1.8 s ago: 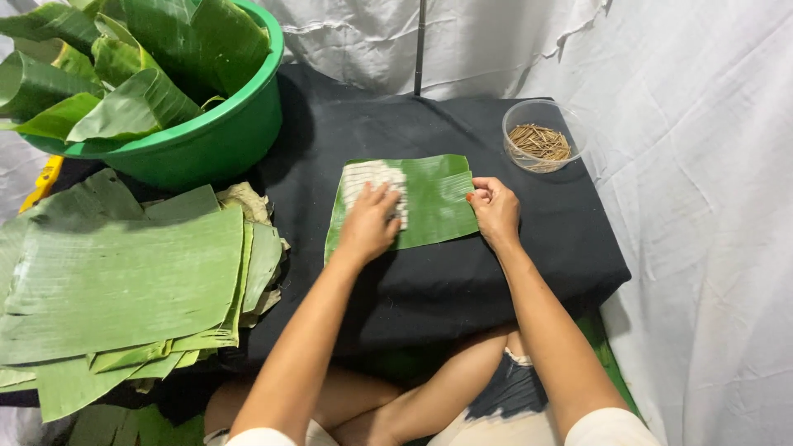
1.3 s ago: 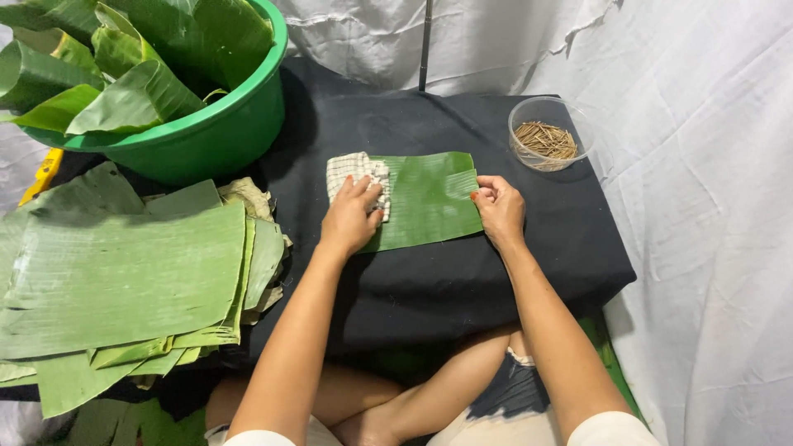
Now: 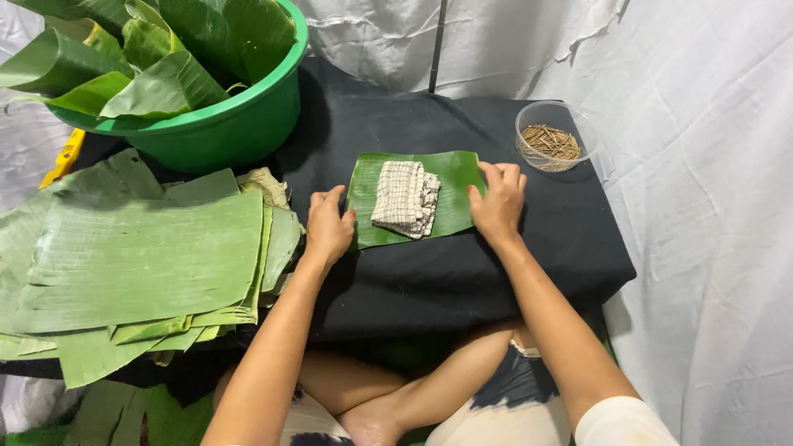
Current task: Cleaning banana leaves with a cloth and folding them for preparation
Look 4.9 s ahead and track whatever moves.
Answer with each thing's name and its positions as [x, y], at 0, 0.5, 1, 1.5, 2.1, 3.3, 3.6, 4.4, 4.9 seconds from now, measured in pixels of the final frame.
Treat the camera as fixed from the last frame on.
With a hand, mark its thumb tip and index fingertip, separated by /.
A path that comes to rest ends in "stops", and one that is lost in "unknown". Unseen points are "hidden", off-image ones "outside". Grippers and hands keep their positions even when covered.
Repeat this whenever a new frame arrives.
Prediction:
cut green banana leaf piece: [415, 198] [406, 198] [401, 199] [401, 196] [391, 184] [408, 188] [399, 204] [399, 217] [398, 212]
white checkered cloth: [405, 198] [405, 198] [424, 182] [517, 184] [529, 192] stops
left hand: [352, 215]/[343, 188] [349, 221]/[341, 191] [346, 219]/[351, 204] [335, 214]/[342, 198] [325, 200]/[333, 175] [347, 199]/[328, 189] [353, 210]/[352, 196] [353, 207]/[358, 192] [348, 204]/[357, 187]
right hand: [471, 189]/[479, 166] [444, 191]/[445, 161] [414, 215]/[407, 193] [521, 216]/[507, 194] [455, 196]/[437, 194] [470, 190]/[471, 182] [451, 203]/[456, 202] [441, 190]/[446, 186] [453, 160]/[467, 155]

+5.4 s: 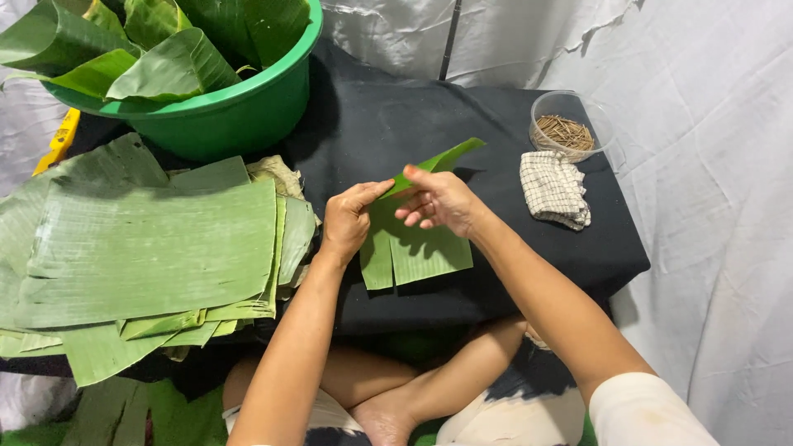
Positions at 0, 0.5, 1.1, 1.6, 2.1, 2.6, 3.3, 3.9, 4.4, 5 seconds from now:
cut green banana leaf piece: [415, 229] [416, 219] [412, 221] [418, 211] [407, 188] [411, 197] [423, 244] [412, 231] [410, 229] [412, 221]
left hand: [367, 195]/[396, 185] [375, 208]/[383, 178] [377, 201]/[380, 187] [377, 199]/[378, 173] [376, 201]/[370, 185] [292, 167]/[347, 160] [390, 209]/[392, 190] [372, 204]/[400, 190] [385, 209]/[387, 180] [376, 207]/[386, 193]
right hand: [407, 165]/[397, 195] [413, 198]/[413, 188] [426, 200]/[422, 190] [455, 173]/[480, 158] [445, 181]/[454, 148] [475, 192]/[464, 172] [435, 174]/[422, 165] [422, 187]/[427, 194] [426, 202]/[428, 190] [434, 201]/[439, 188]

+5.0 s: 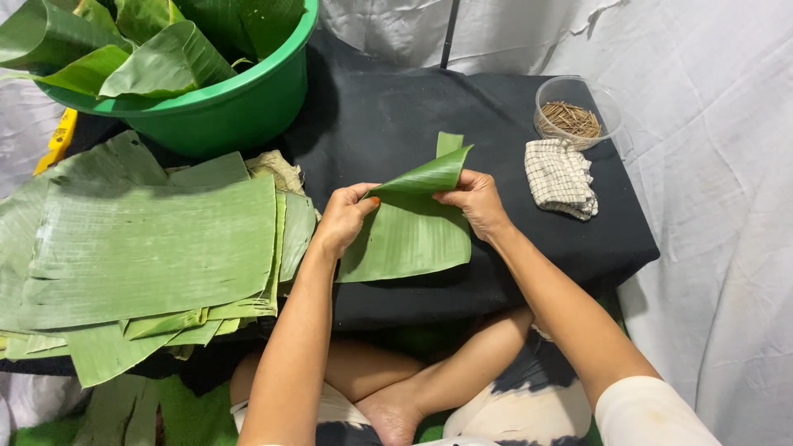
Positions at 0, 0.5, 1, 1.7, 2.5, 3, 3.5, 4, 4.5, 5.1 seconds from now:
cut green banana leaf piece: [411, 217] [413, 215] [415, 216] [422, 210] [422, 212] [426, 212] [426, 210] [448, 206] [415, 186] [422, 171]
left hand: [374, 204]/[384, 189] [371, 204]/[381, 192] [364, 185]/[375, 182] [381, 208]/[382, 192] [383, 199]/[386, 172] [378, 197]/[385, 176] [370, 189]/[371, 176] [398, 212]/[389, 194] [409, 231]/[409, 192] [413, 221]/[404, 178]
right hand: [433, 196]/[437, 182] [438, 177]/[440, 176] [429, 202]/[431, 187] [450, 184]/[464, 169] [460, 196]/[451, 165] [460, 195]/[455, 174] [453, 208]/[444, 189] [456, 188]/[457, 174] [435, 154]/[428, 121] [443, 170]/[448, 147]

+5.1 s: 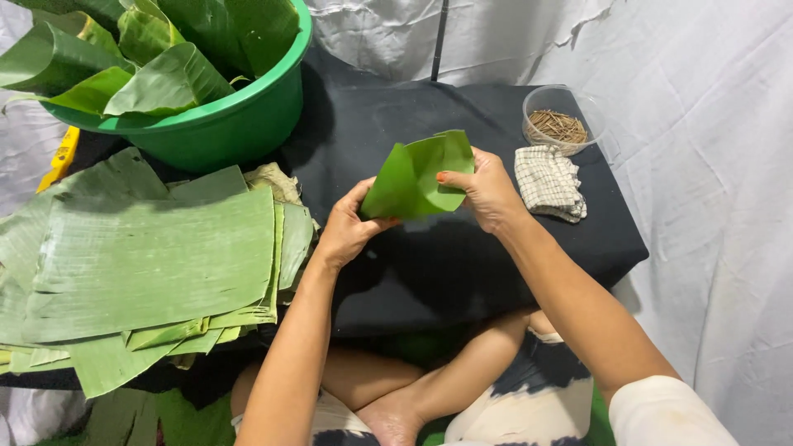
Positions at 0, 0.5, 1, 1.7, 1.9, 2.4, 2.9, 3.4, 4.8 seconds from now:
cut green banana leaf piece: [415, 177] [415, 207] [422, 214] [431, 217] [430, 211] [433, 211] [424, 198] [385, 154] [413, 150]
left hand: [408, 226]/[399, 185] [405, 272]/[406, 245] [402, 279]/[408, 253] [411, 251]/[413, 249] [417, 247]/[412, 238] [419, 249]/[414, 234] [418, 234]/[411, 223] [399, 201]/[377, 176] [413, 185]/[393, 158]
right hand: [435, 176]/[440, 154] [425, 182]/[418, 174] [429, 188]/[426, 177] [425, 186]/[420, 176] [426, 187]/[424, 177] [429, 190]/[426, 185] [432, 175]/[416, 128] [412, 178]/[447, 125] [422, 204]/[423, 165]

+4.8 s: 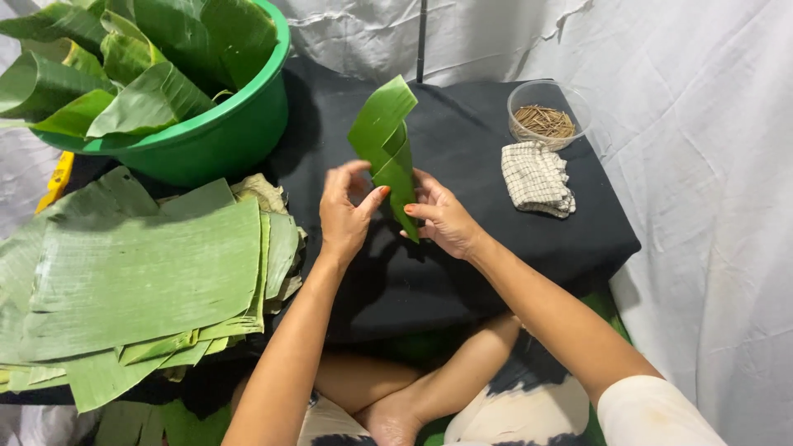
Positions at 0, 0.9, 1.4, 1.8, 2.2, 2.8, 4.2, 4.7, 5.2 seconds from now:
cut green banana leaf piece: [390, 155] [433, 170] [434, 163] [465, 128] [479, 118] stops
small wooden pin: hidden hidden hidden hidden hidden hidden [535, 124] [494, 133] [492, 134]
left hand: [391, 189]/[371, 164] [439, 196]/[423, 169] [437, 180]/[416, 166] [466, 142]/[445, 127] [478, 127]/[457, 113] [476, 132]/[456, 117] [473, 133]/[454, 121] [479, 134]/[459, 122] [480, 136]/[460, 122]
right hand: [402, 207]/[402, 169] [464, 192]/[459, 174] [481, 163]/[481, 149] [516, 126]/[516, 114] [539, 120]/[538, 112] [528, 147]/[525, 144] [540, 129]/[538, 127] [505, 139]/[504, 135] [498, 140]/[499, 137]

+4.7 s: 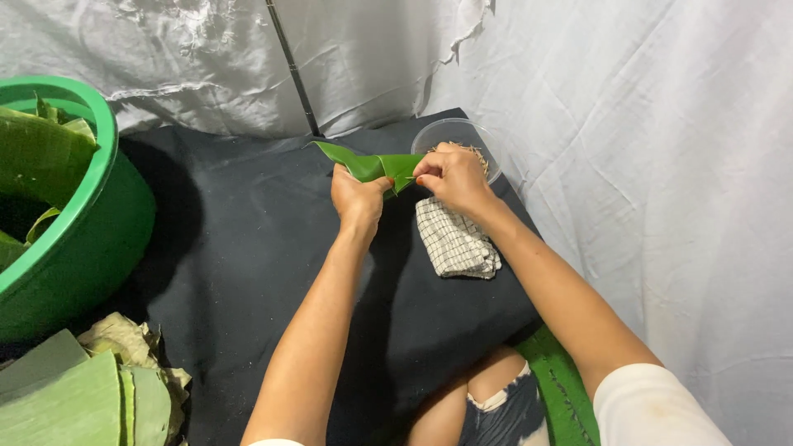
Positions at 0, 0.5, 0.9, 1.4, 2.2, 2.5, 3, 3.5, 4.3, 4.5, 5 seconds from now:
cut green banana leaf piece: [382, 167] [383, 168] [382, 169] [383, 170] [376, 176] [378, 176] [370, 181] [370, 186] [326, 234] [314, 259] [280, 268]
small wooden pin: [408, 177] [405, 180] [401, 182] [401, 182] hidden hidden hidden hidden [368, 240] [344, 266] [302, 279]
left hand: [389, 182]/[365, 169] [391, 184]/[366, 169] [390, 184]/[365, 172] [393, 186]/[371, 176] [348, 161]/[352, 164] [342, 153]/[353, 167] [348, 168]/[333, 164] [351, 180]/[340, 169] [291, 272]/[279, 230] [246, 290]/[248, 234] [203, 270]/[207, 233]
right hand: [421, 181]/[419, 178] [413, 186]/[413, 183] [408, 185]/[409, 182] [404, 189]/[405, 179] [443, 178]/[443, 157] [443, 186]/[447, 169] [438, 205]/[448, 192] [442, 200]/[438, 184] [392, 260]/[399, 230] [371, 287]/[381, 257] [355, 296]/[351, 277]

